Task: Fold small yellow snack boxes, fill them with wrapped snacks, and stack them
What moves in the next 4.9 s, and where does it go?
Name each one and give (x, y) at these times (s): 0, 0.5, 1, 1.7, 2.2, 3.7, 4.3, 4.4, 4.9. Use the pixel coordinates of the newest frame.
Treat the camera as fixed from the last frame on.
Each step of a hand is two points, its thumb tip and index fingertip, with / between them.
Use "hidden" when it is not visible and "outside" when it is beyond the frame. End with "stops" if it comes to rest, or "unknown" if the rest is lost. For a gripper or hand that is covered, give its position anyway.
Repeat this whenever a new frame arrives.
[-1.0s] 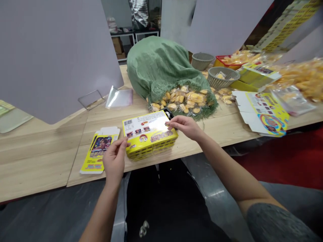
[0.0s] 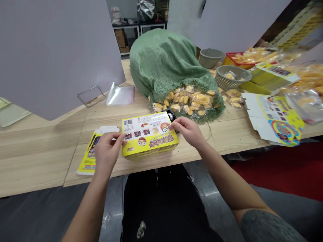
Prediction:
left hand: (124, 136)/(123, 137) (124, 133)/(123, 135) (125, 132)/(125, 134) (127, 131)/(127, 135) (132, 136)/(131, 123) (134, 133)/(129, 116) (126, 134)/(123, 119) (141, 131)/(134, 115) (109, 141)/(118, 130)
right hand: (173, 123)/(172, 127) (172, 122)/(171, 125) (172, 121)/(170, 124) (169, 122)/(170, 126) (161, 128)/(159, 118) (157, 134)/(157, 112) (178, 135)/(175, 120) (170, 134)/(170, 117) (179, 133)/(171, 125)

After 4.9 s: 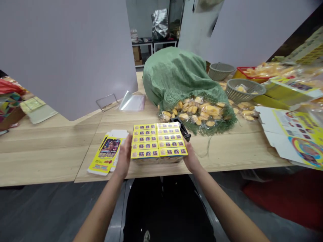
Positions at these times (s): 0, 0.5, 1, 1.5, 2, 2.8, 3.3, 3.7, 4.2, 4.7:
large colorful display box of snack packs: (158, 142) (155, 152) (154, 134) (154, 136) (153, 137) outside (12, 172) outside hidden hidden
left hand: (122, 143)/(130, 134) (141, 141)/(139, 132) (137, 136)/(139, 133) (130, 139)/(138, 137) (133, 146)/(133, 140) (34, 196)/(13, 199) (30, 186)/(3, 198) (43, 162)/(24, 168) (116, 155)/(104, 149) (118, 154)/(112, 148)
right hand: (187, 142)/(180, 134) (172, 139)/(168, 136) (174, 138)/(170, 133) (176, 137)/(171, 136) (176, 140)/(172, 135) (77, 160)/(65, 148) (104, 173)/(91, 163) unknown

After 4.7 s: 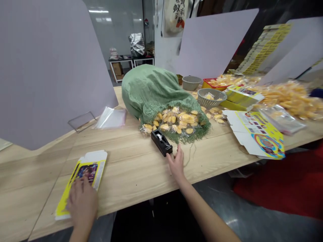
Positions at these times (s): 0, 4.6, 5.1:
left hand: (93, 185)/(85, 178) (162, 112)/(161, 111) unknown
right hand: (169, 154)/(179, 144) (205, 101)/(202, 103) (200, 173)/(192, 169)

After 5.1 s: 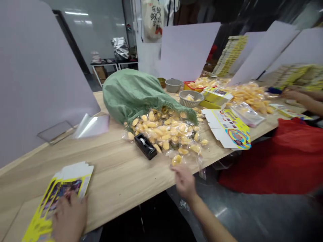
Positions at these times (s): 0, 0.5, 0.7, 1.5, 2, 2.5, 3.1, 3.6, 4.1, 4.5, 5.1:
small yellow snack box: (62, 196) (69, 197) (74, 197) (63, 238) (92, 224) (105, 219) outside outside outside outside (102, 238)
right hand: (180, 173)/(172, 170) (144, 151)/(140, 145) (114, 183)/(114, 167) (94, 229)/(106, 205) (147, 157)/(154, 149) (128, 186)/(129, 170) (127, 187)/(128, 191) (121, 187)/(120, 189) (122, 194)/(120, 190) (123, 200)/(115, 200) (132, 198)/(128, 190)

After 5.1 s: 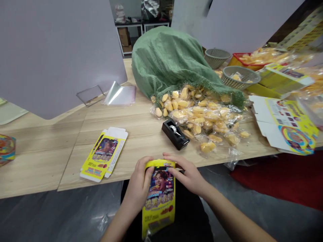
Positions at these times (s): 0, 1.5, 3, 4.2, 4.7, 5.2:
small yellow snack box: (159, 196) (143, 147) (136, 150) (132, 154) stops
wrapped yellow snack: hidden hidden hidden hidden (186, 158) (146, 166)
wrapped yellow snack: hidden (209, 146) (209, 146) (210, 142) (196, 155) (179, 152)
left hand: (151, 167)/(153, 159) (143, 152)/(141, 148) (131, 156)/(127, 143) (213, 153)/(219, 141) (193, 159)/(187, 152) (144, 148)/(145, 149)
right hand: (169, 167)/(163, 159) (190, 146)/(187, 151) (157, 161)/(152, 160) (243, 172)/(241, 166) (195, 158)/(192, 153) (174, 152)/(174, 153)

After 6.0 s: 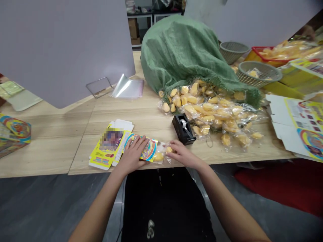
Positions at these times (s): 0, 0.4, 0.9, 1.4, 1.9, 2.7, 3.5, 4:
small yellow snack box: (141, 148) (143, 147) (141, 146) (147, 143) (147, 143) (147, 143) (147, 143) (146, 146)
wrapped yellow snack: hidden hidden hidden (166, 104) (154, 106) (164, 156) (174, 150) (166, 155)
wrapped yellow snack: hidden hidden hidden hidden (196, 105) (203, 169) (193, 139) (165, 144)
left hand: (148, 160)/(150, 140) (149, 159)/(150, 139) (148, 156)/(149, 138) (159, 116)/(167, 110) (155, 108)/(156, 108) (157, 166)/(158, 162) (168, 152)/(173, 147) (150, 159)/(148, 136)
right hand: (163, 153)/(159, 147) (162, 159)/(157, 150) (157, 148)/(154, 146) (196, 109)/(189, 103) (208, 103)/(206, 103) (205, 161)/(200, 164) (197, 136)/(192, 133) (171, 159)/(165, 147)

